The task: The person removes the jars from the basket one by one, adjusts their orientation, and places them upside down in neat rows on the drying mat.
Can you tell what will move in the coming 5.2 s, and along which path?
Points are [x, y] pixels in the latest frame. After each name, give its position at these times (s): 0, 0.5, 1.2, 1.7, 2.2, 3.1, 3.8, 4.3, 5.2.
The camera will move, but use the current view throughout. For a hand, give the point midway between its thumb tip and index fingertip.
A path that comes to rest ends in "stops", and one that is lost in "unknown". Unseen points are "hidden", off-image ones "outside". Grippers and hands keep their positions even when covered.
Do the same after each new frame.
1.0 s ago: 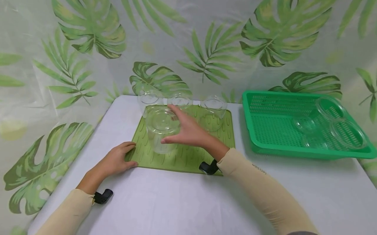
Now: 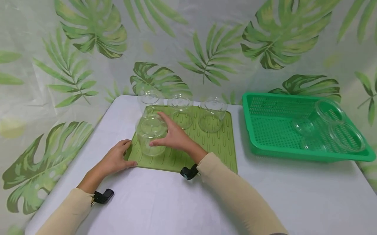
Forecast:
clear plastic jar: [152, 134] [149, 136] [145, 135] stops
right hand: [156, 126] [153, 128] [151, 126] [151, 127] [152, 127] [216, 131] [286, 118] [303, 109] [332, 100]

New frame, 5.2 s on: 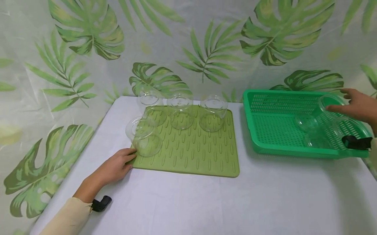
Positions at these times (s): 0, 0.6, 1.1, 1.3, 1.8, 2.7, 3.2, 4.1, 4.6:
clear plastic jar: [321, 115] [321, 115] [322, 113] [322, 110] [323, 101] [319, 89] [314, 83] [312, 83] [292, 90]
right hand: [336, 96] [333, 102] [334, 103] [334, 99] [338, 89] [328, 80] [320, 78] [318, 77] [293, 92]

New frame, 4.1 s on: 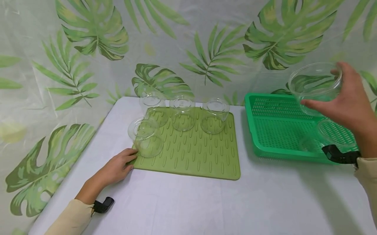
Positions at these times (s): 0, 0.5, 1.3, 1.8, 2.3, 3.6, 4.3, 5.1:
clear plastic jar: [315, 88] [295, 94] [277, 108] [272, 108] [263, 113] [232, 126] [229, 126] [222, 126]
left hand: [139, 159] [139, 159] [139, 159] [139, 159] [139, 159] [134, 156] [150, 117] [207, 126]
right hand: [320, 82] [295, 96] [275, 108] [271, 109] [259, 114] [228, 128] [224, 125] [218, 126]

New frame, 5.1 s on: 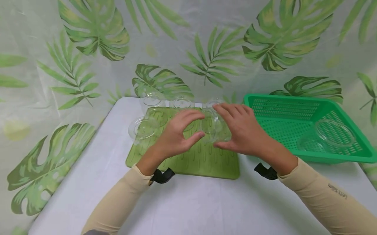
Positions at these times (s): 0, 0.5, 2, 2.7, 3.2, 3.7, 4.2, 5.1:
clear plastic jar: [221, 125] [218, 125] [215, 129] [217, 129] [223, 131] [222, 128] [230, 127] [240, 130]
left hand: [207, 125] [212, 127] [211, 129] [203, 128] [202, 125] [200, 123] [191, 137] [128, 136]
right hand: [217, 126] [214, 127] [220, 132] [232, 129] [237, 130] [242, 125] [250, 122] [254, 125]

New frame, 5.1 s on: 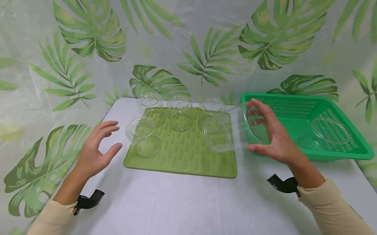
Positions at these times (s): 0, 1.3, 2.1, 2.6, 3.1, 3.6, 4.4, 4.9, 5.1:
clear plastic jar: [235, 129] [213, 132] [195, 133] [188, 136] [181, 138] [179, 139] stops
left hand: [124, 137] [135, 155] stops
right hand: [249, 124] [218, 128] [198, 128] [190, 129] [184, 130] [181, 131] stops

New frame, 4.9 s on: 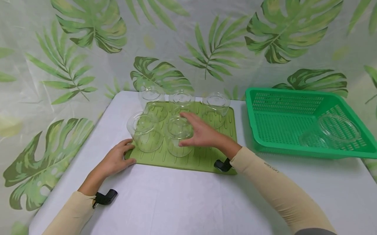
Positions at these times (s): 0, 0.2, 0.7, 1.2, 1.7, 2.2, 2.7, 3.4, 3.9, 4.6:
right hand: [181, 128] [181, 127] [181, 127] [182, 125] [199, 124] [236, 115] [285, 107] [325, 109] [332, 118] [335, 127]

